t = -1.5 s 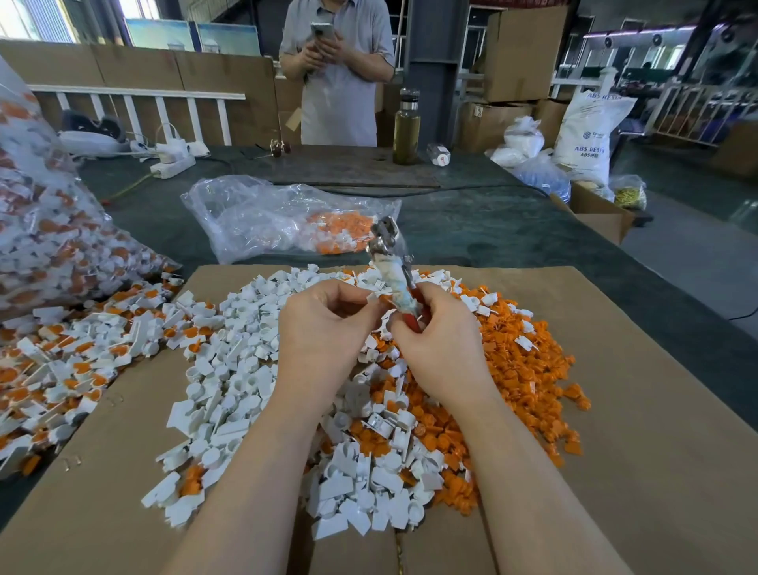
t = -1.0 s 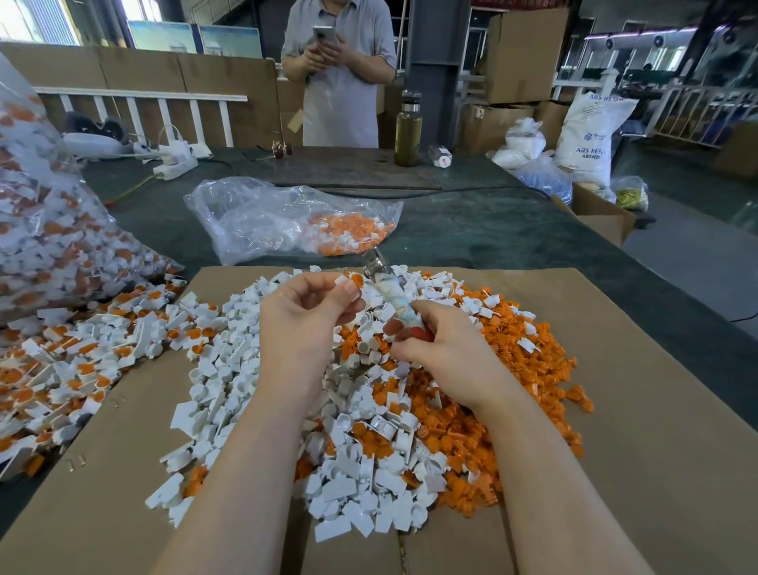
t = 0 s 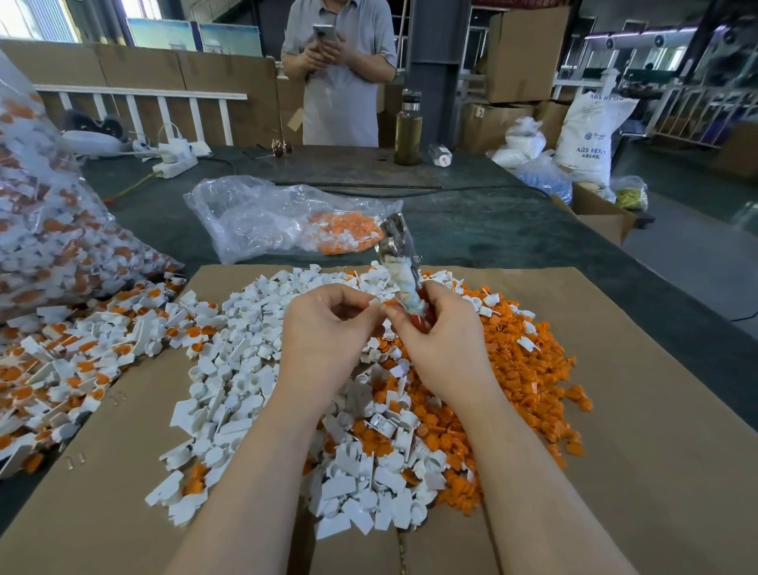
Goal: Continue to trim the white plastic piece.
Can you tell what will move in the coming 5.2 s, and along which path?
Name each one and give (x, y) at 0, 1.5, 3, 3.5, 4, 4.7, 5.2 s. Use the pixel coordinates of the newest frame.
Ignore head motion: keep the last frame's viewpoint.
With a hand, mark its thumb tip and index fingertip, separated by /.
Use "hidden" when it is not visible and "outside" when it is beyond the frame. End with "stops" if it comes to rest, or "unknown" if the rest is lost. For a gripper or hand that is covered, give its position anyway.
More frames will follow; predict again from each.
red-handled pliers wrapped in tape: (404, 275) (384, 309) (374, 296) (421, 291) (442, 303) (411, 270) (416, 258)
white plastic piece with orange insert: (381, 302) (281, 269) hidden hidden hidden hidden hidden
left hand: (383, 303)/(377, 305) (284, 277)/(286, 273) (388, 304)/(381, 295) (286, 328)/(250, 311) (274, 352)/(241, 321) (347, 328)/(352, 313) (401, 324)/(404, 320)
right hand: (382, 303)/(395, 299) (385, 343)/(387, 342) (371, 347)/(374, 308) (432, 322)/(452, 305) (457, 341)/(473, 330) (418, 326)/(403, 314) (401, 327)/(389, 308)

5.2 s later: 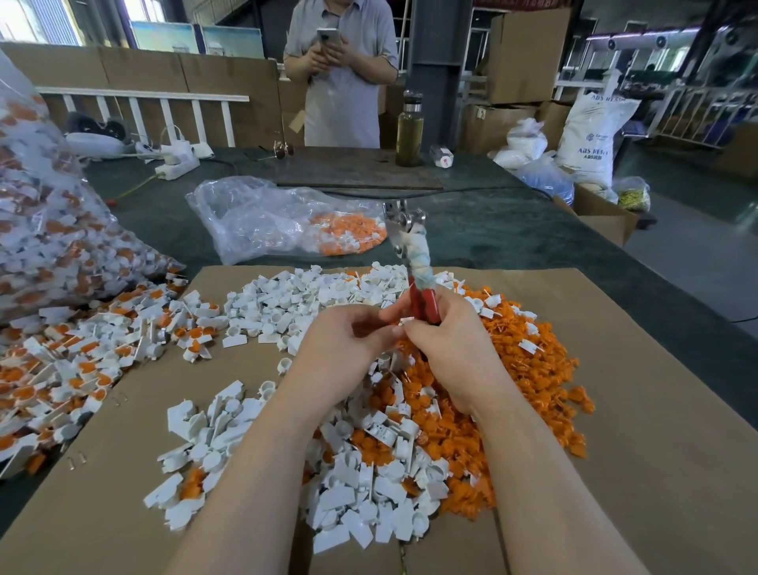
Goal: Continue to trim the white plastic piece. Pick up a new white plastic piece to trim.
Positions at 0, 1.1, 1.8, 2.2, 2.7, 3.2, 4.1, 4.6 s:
red-handled pliers wrapped in tape: (417, 258) (432, 252) (412, 256) (412, 255) (405, 258) (405, 258) (399, 271) (380, 303)
small white plastic piece: hidden hidden (352, 301) (368, 300) (387, 304) (385, 301) (351, 286) (322, 276)
small orange plastic insert: hidden hidden hidden (387, 306) (393, 306) (391, 303) (364, 288) (335, 274)
left hand: (402, 325)/(404, 321) (351, 332)/(332, 327) (353, 296)/(353, 302) (371, 300)/(376, 293) (387, 303)/(391, 293) (386, 302)/(390, 294) (361, 291)/(355, 283) (334, 282)/(327, 273)
right hand: (401, 328)/(389, 309) (396, 301)/(411, 292) (391, 304)/(404, 290) (390, 303)/(410, 288) (393, 306)/(411, 281) (390, 308)/(405, 291) (389, 313)/(388, 298) (375, 349)/(392, 336)

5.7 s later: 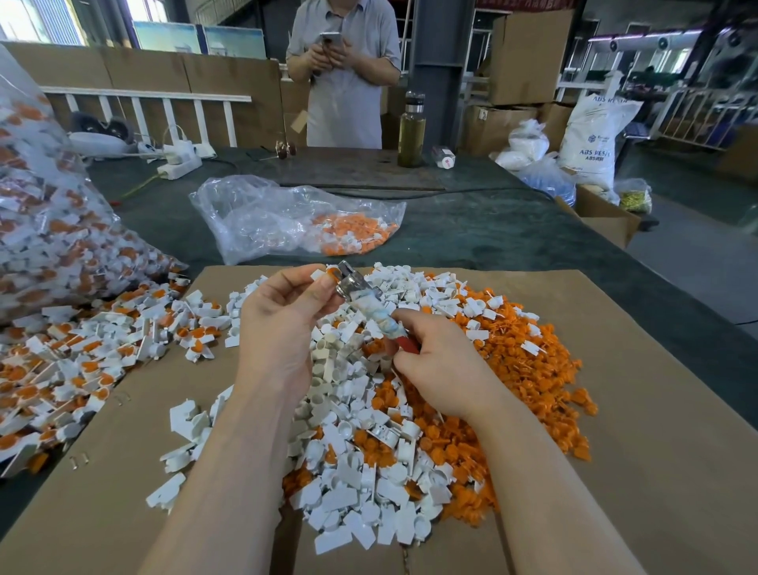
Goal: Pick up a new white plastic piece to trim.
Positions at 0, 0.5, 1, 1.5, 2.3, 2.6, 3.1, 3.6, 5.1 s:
red-handled pliers wrapped in tape: (374, 308) (391, 294) (427, 291) (397, 318) (416, 274) (415, 266) (418, 263) (402, 270) (412, 263)
small white plastic piece: (320, 275) (254, 284) hidden hidden hidden hidden hidden hidden hidden
small orange plastic insert: (332, 273) (248, 278) hidden hidden hidden hidden hidden hidden hidden
small white plastic piece: hidden hidden hidden hidden (362, 303) (363, 301) (349, 303) (361, 299) (378, 298)
left hand: (330, 280)/(325, 273) (249, 288)/(252, 286) (164, 323)/(166, 326) (326, 304)/(325, 302) (348, 302)/(354, 292) (369, 306)/(361, 295) (359, 300)/(374, 295) (372, 305)/(366, 302) (376, 297)/(370, 299)
right hand: (392, 346)/(378, 346) (397, 327)/(397, 327) (431, 316)/(438, 337) (397, 340)/(420, 351) (408, 309)/(408, 313) (405, 305)/(403, 303) (404, 298)/(403, 289) (392, 303)/(400, 293) (395, 298)/(397, 307)

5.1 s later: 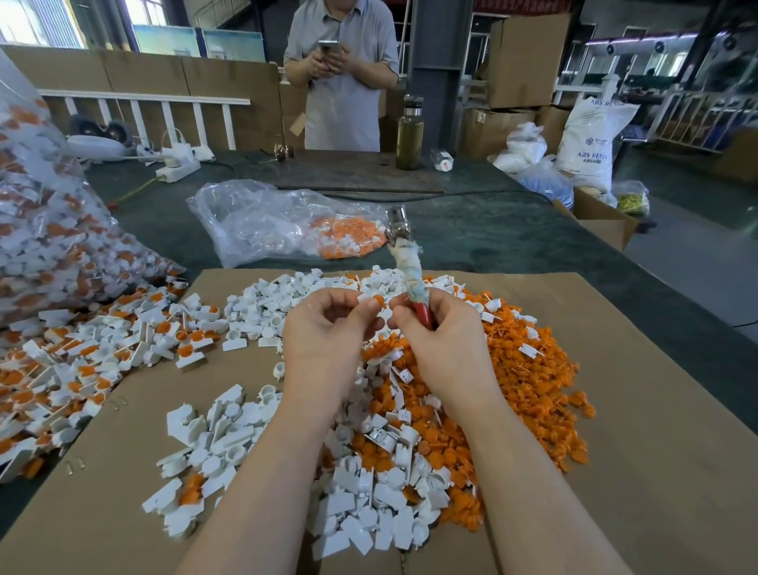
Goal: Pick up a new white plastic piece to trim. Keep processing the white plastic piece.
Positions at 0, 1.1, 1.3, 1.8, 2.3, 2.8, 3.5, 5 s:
red-handled pliers wrapped in tape: (410, 266) (382, 314) (380, 314) (377, 313) (419, 293) (398, 325) (398, 332) (402, 281)
small white plastic piece: (375, 301) (330, 281) (329, 281) (290, 287) hidden hidden hidden hidden
small orange plastic insert: (381, 301) (343, 280) (340, 279) (285, 283) hidden hidden hidden hidden
left hand: (373, 299)/(367, 302) (337, 284)/(340, 283) (335, 283)/(338, 283) (287, 290)/(291, 287) (179, 325)/(185, 320) (359, 321)/(359, 319) (392, 345)/(392, 338) (378, 304)/(371, 309)
right hand: (393, 301)/(395, 310) (389, 361)/(384, 359) (389, 356)/(378, 358) (388, 349)/(391, 352) (422, 322)/(427, 343) (408, 350)/(419, 352) (413, 357)/(422, 355) (394, 313)/(396, 302)

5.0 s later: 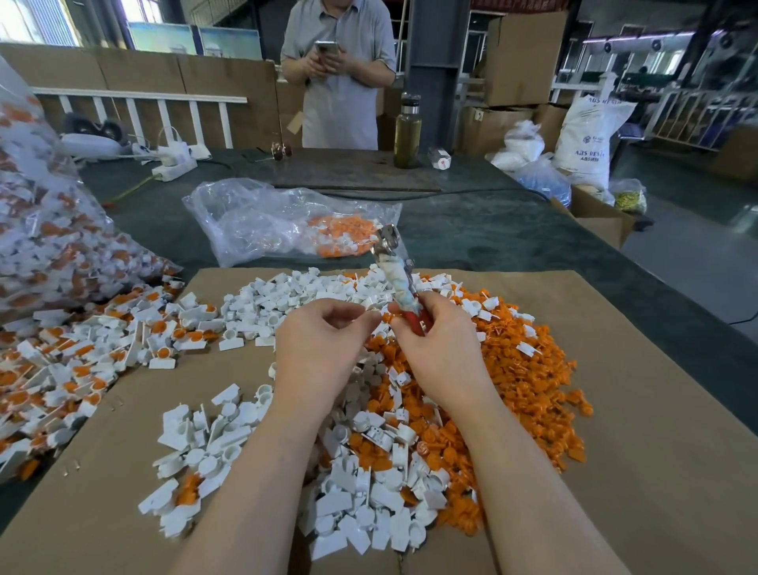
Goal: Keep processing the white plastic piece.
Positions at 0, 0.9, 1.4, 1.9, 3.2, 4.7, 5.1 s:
red-handled pliers wrapped in tape: (399, 280) (405, 266) (402, 268) (402, 268) (379, 316) (386, 325) (382, 329)
small white plastic piece: hidden (379, 307) (382, 312) (373, 306) (325, 283) hidden hidden
small orange plastic insert: hidden (389, 308) (388, 310) (378, 306) (339, 282) hidden hidden
left hand: (376, 304)/(368, 308) (385, 308)/(382, 309) (385, 312)/(382, 313) (375, 300)/(369, 308) (328, 285)/(334, 289) (326, 313)/(321, 312) (374, 373)/(355, 358)
right hand: (391, 312)/(393, 301) (389, 307)/(410, 290) (396, 313)/(403, 287) (393, 307)/(397, 293) (387, 364)/(376, 361) (397, 342)/(407, 341) (399, 348)/(407, 343)

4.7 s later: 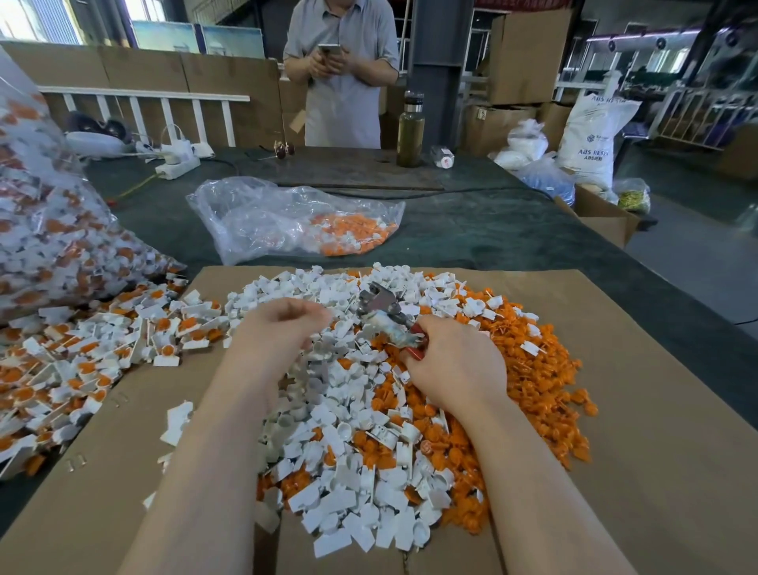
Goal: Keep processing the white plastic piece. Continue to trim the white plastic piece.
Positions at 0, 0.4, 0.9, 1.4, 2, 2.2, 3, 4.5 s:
red-handled pliers wrapped in tape: (390, 324) (385, 328) (412, 287) (419, 275) (417, 267) (419, 266) (412, 267) (382, 311)
small white plastic piece: hidden hidden (373, 352) (351, 316) (373, 309) (372, 306) (381, 299) (330, 281)
small orange plastic insert: hidden hidden hidden hidden (397, 307) (396, 304) (393, 298) (343, 278)
left hand: (329, 311)/(324, 310) (377, 372)/(358, 357) (362, 328)/(360, 343) (348, 304)/(350, 316) (366, 314)/(370, 298) (370, 316)/(368, 307) (386, 310)/(379, 298) (336, 282)/(338, 282)
right hand: (401, 341)/(410, 340) (403, 347)/(410, 342) (408, 316)/(415, 316) (406, 307)/(410, 308) (400, 302)/(405, 303) (400, 300)/(404, 298) (393, 299)/(406, 296) (378, 363)/(388, 345)

